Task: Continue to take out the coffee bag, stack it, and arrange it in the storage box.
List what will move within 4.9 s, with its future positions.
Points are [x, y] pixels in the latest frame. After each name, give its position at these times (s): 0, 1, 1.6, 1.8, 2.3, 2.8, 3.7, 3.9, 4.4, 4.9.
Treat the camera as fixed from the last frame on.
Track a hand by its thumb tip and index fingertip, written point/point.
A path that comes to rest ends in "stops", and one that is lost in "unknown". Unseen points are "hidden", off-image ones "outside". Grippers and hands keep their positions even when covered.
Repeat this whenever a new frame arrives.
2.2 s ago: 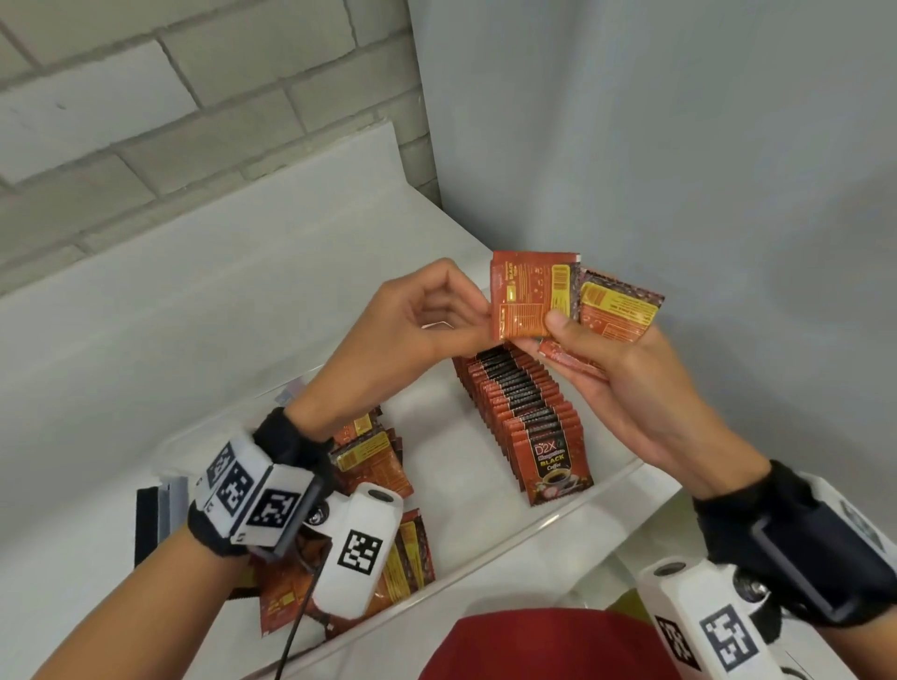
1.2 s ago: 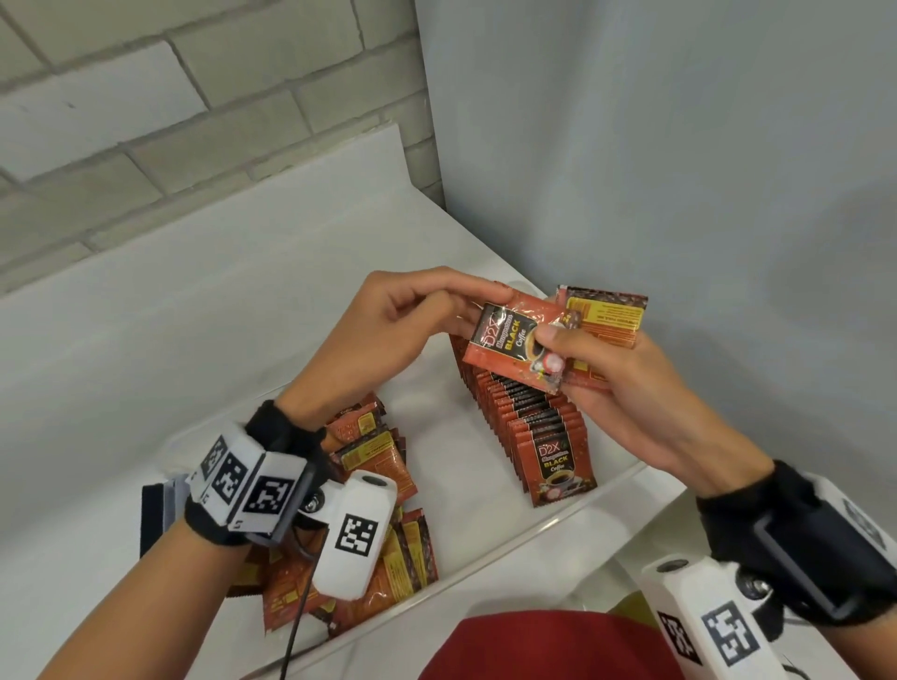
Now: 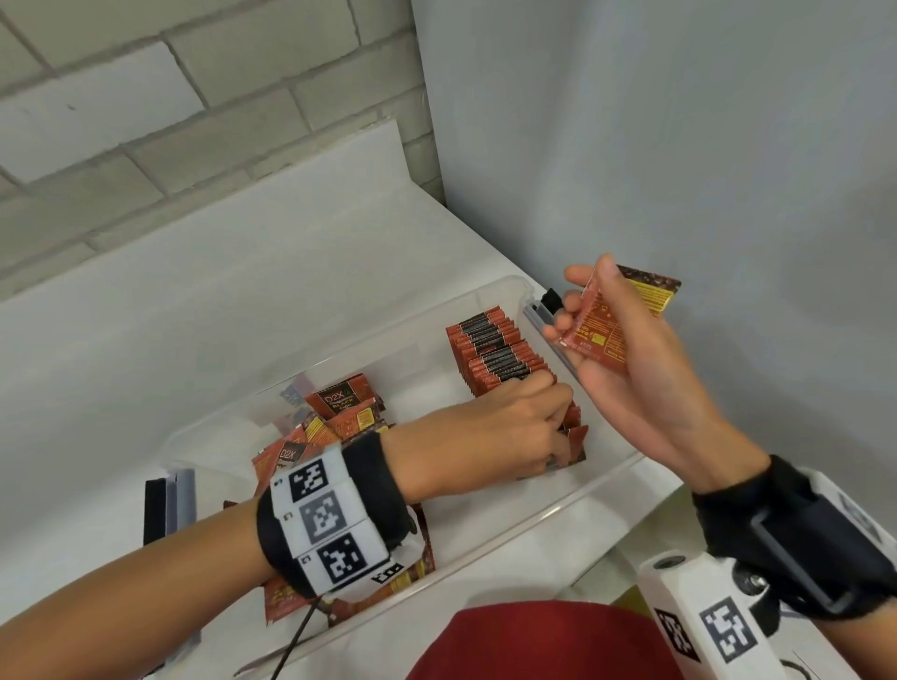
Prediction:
red coffee sachet: [573, 439] [558, 459] [558, 459] [558, 459] hidden hidden hidden hidden hidden hidden
red coffee sachet: [619, 317] [574, 285] [532, 337] [532, 356] [560, 464] [563, 477] hidden hidden hidden [547, 465]
left hand: [558, 440]/[553, 462] [521, 323]/[538, 345] [512, 375]/[527, 333] [511, 392]/[521, 366] [513, 384]/[526, 449] [482, 384]/[479, 405] [442, 414]/[510, 350] [473, 464]/[519, 400] [499, 505]/[536, 434] [322, 439]/[358, 414]
right hand: [608, 263]/[566, 271] [582, 290]/[565, 264] [569, 307]/[545, 282] [558, 342]/[545, 331] [586, 472]/[593, 457] [531, 453]/[557, 443] [497, 476]/[559, 507] [496, 478]/[558, 511] [499, 481]/[546, 516] [440, 458]/[472, 493]

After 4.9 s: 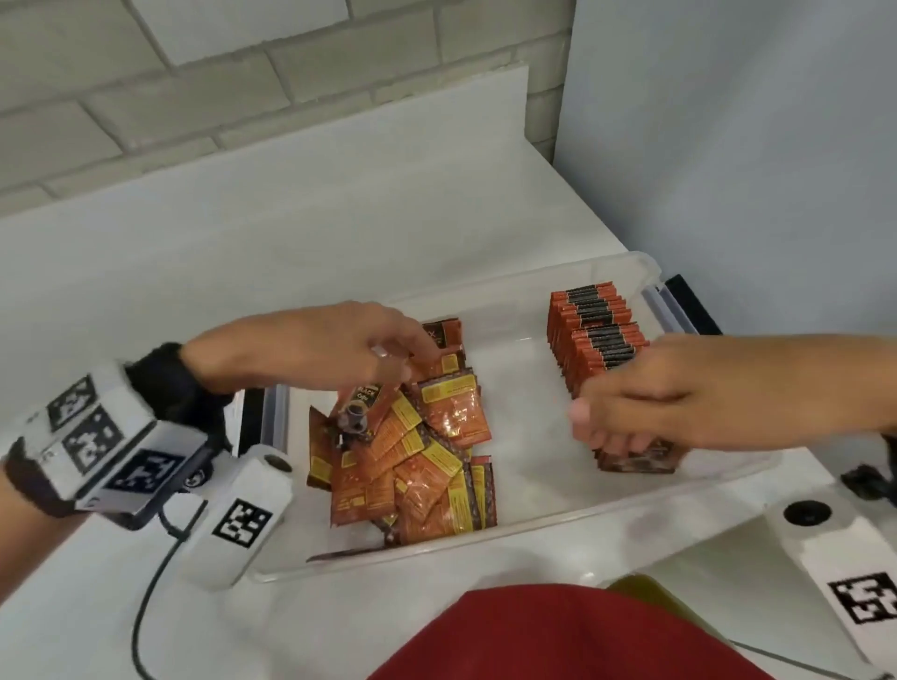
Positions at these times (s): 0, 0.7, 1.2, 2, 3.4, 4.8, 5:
bunch of red coffee sachets: [418, 428] [404, 444] [406, 444] [476, 283] [439, 187] [433, 197] [442, 194]
red coffee sachet: [360, 409] [367, 435] [376, 419] [451, 269] [519, 178] [517, 211] [526, 198]
left hand: [420, 370]/[455, 355] [373, 457]/[387, 381] [381, 436]/[401, 410] [474, 268]/[500, 240] [459, 179]/[471, 162] [422, 156]/[457, 171] [432, 161]/[455, 171]
right hand: [570, 412]/[574, 457] [428, 452]/[436, 428] [425, 459]/[443, 450] [460, 255]/[458, 213] [490, 176]/[519, 150] [487, 207]/[490, 184] [498, 195]/[499, 175]

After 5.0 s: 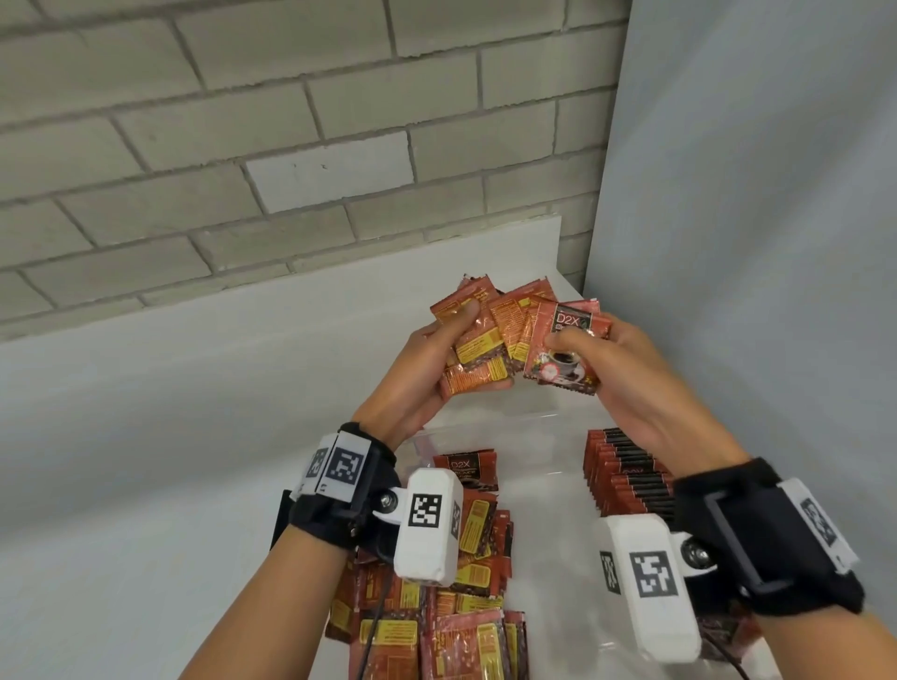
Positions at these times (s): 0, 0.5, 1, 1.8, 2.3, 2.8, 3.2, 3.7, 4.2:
bunch of red coffee sachets: [488, 336] [495, 348] [510, 341] [498, 354] [526, 331] [487, 351] [494, 366] [498, 369] [497, 375]
red coffee sachet: [566, 346] [551, 354] [557, 359] [527, 371] [544, 348] [499, 371] [502, 392] [506, 391] [511, 389]
left hand: [480, 307]/[498, 314] [496, 318]/[502, 321] [486, 316]/[476, 334] [497, 316]/[491, 330] [541, 338]/[498, 286] [527, 364]/[541, 336] [537, 372]/[554, 362] [519, 316]/[555, 362] [533, 355]/[541, 373]
right hand: [539, 339]/[539, 320] [528, 343]/[528, 324] [534, 350]/[531, 326] [504, 363]/[495, 343] [520, 341]/[507, 319] [492, 370]/[525, 320] [455, 449]/[451, 328] [477, 420]/[488, 298] [477, 424]/[478, 329]

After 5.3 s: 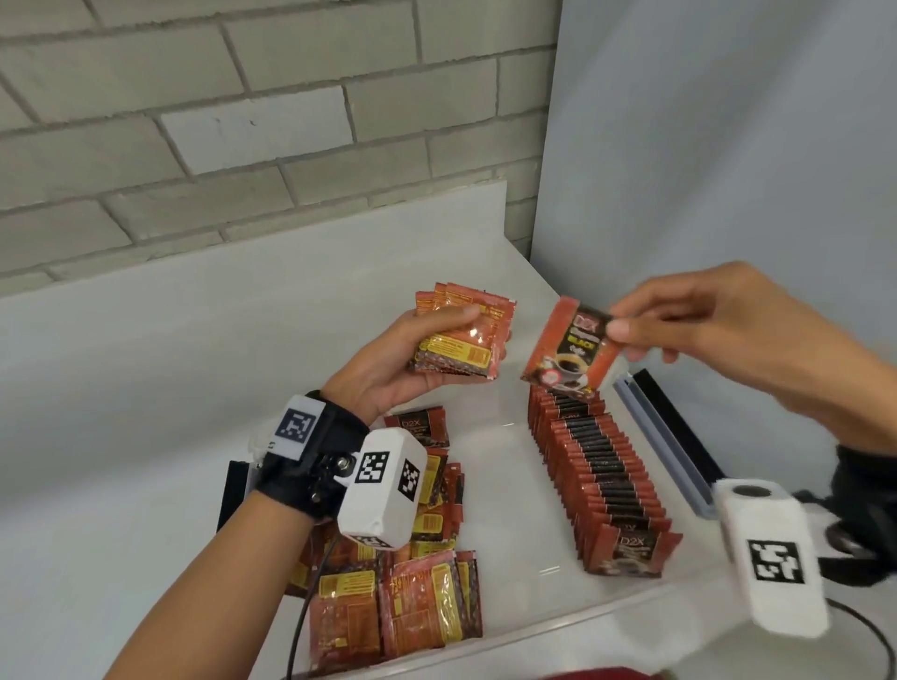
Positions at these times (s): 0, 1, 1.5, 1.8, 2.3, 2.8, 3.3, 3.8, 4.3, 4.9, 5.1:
bunch of red coffee sachets: [462, 332] [470, 331] [529, 365] [525, 369] [509, 365] [498, 344] [509, 346] [503, 342] [507, 346] [527, 359] [528, 359]
red coffee sachet: [573, 349] [642, 562] [651, 569] [651, 569] [651, 569] [651, 569] hidden hidden hidden hidden hidden
red coffee sachet: [465, 338] [478, 337] [551, 373] [583, 367] [569, 389] [578, 350] [658, 551] [650, 567] [647, 567] [663, 578] [663, 578]
red coffee sachet: hidden hidden hidden hidden hidden hidden [512, 342] [506, 338] [512, 344] [543, 356] [551, 355]
left hand: [483, 313]/[497, 315] [482, 311]/[492, 304] [562, 360]/[565, 335] [547, 322]/[575, 311] [552, 361]/[570, 326] [544, 342]/[544, 292] [535, 311]/[544, 300] [515, 316]/[538, 301] [525, 333]/[542, 298] [555, 350]/[565, 304] [552, 336]/[572, 311]
right hand: [605, 329]/[598, 331] [684, 601]/[680, 573] [625, 434]/[615, 388] [602, 379]/[609, 355] [614, 388]/[592, 371] [595, 391]/[595, 387] [687, 541]/[667, 519] [693, 595]/[696, 583] [689, 590]/[686, 580] [578, 398]/[587, 357] [581, 381]/[584, 365]

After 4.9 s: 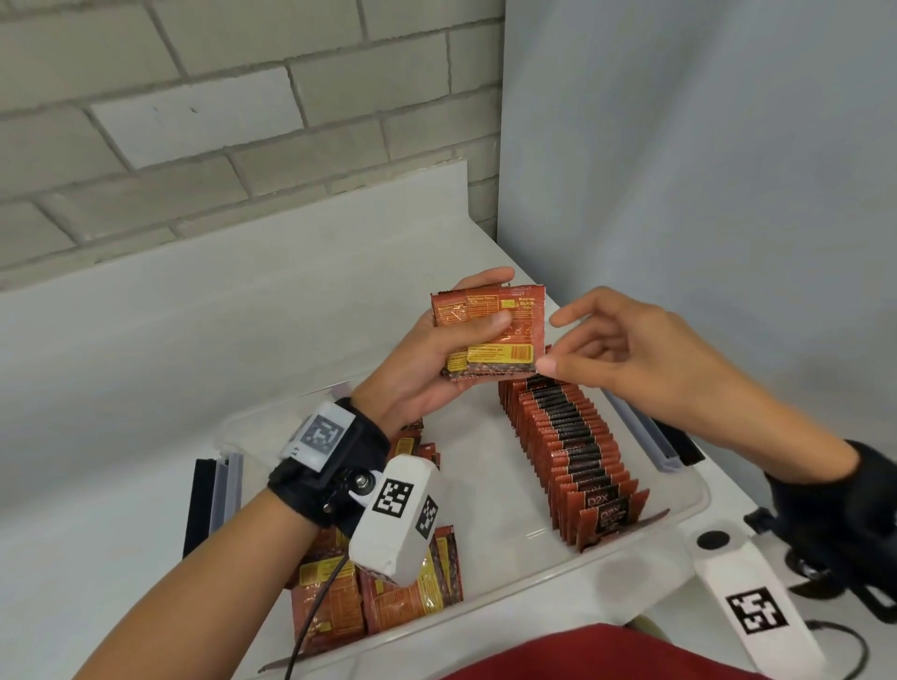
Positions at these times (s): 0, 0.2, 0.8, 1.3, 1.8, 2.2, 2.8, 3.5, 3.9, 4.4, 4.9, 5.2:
bunch of red coffee sachets: [486, 332] [488, 332] [475, 336] [451, 315] [460, 312] [466, 318] [469, 319] [481, 328] [483, 336] [482, 335] [455, 313] [453, 313]
red coffee sachet: [502, 328] [510, 327] [536, 357] [526, 311] [565, 375] [622, 515] [620, 523] hidden hidden hidden hidden hidden
red coffee sachet: hidden hidden hidden hidden [462, 313] [469, 317] [472, 317] [486, 328] [508, 320] [522, 354] [521, 313] [522, 313]
left hand: [512, 320]/[521, 275] [507, 307]/[528, 282] [521, 329]/[530, 287] [492, 300]/[486, 257] [485, 290]/[488, 277] [489, 300]/[494, 296] [486, 307]/[491, 292] [504, 310]/[512, 274] [481, 280]/[529, 296] [515, 327]/[534, 304] [488, 297]/[490, 258] [490, 295]/[492, 259]
right hand: [537, 366]/[546, 326] [540, 350]/[543, 334] [557, 336]/[550, 322] [538, 356]/[543, 347] [613, 373]/[603, 365] [651, 500]/[635, 508] [625, 509]/[612, 509] [573, 407]/[563, 400] [524, 341]/[527, 320] [538, 336]/[526, 328] [521, 349]/[528, 347] [535, 347]/[544, 345]

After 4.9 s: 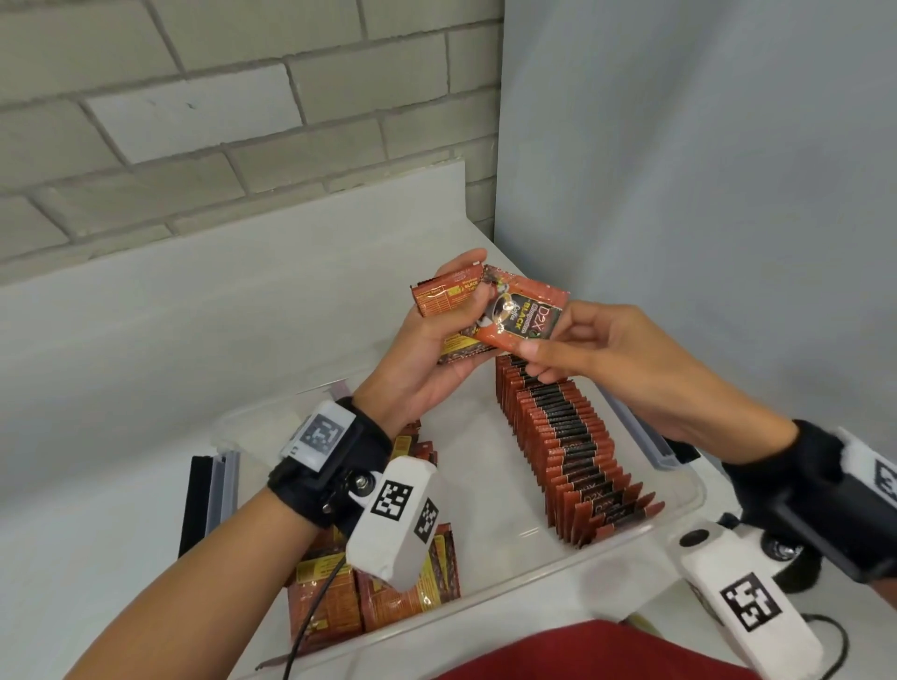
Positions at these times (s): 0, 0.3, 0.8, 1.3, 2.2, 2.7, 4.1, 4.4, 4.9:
bunch of red coffee sachets: [454, 311] [452, 311] [450, 312] [456, 316] [461, 321] [490, 337] [416, 293] [398, 292] [396, 288]
red coffee sachet: [520, 311] [521, 311] [623, 475] [620, 516] [623, 521] stops
red coffee sachet: hidden hidden [452, 311] [457, 314] [464, 319] [504, 335] [505, 320] [466, 382] [473, 399]
left hand: [487, 295]/[490, 257] [489, 294]/[491, 258] [478, 288]/[483, 261] [477, 291]/[486, 271] [488, 308]/[497, 268] [520, 326]/[526, 285] [437, 253]/[447, 248] [405, 266]/[416, 254] [400, 271]/[415, 248]
right hand: [520, 347]/[527, 345] [534, 345]/[543, 343] [661, 456]/[624, 445] [641, 515]/[650, 519] [630, 509]/[633, 510] [532, 365]/[534, 330] [532, 322]/[535, 319] [461, 358]/[455, 357] [465, 373]/[466, 373]

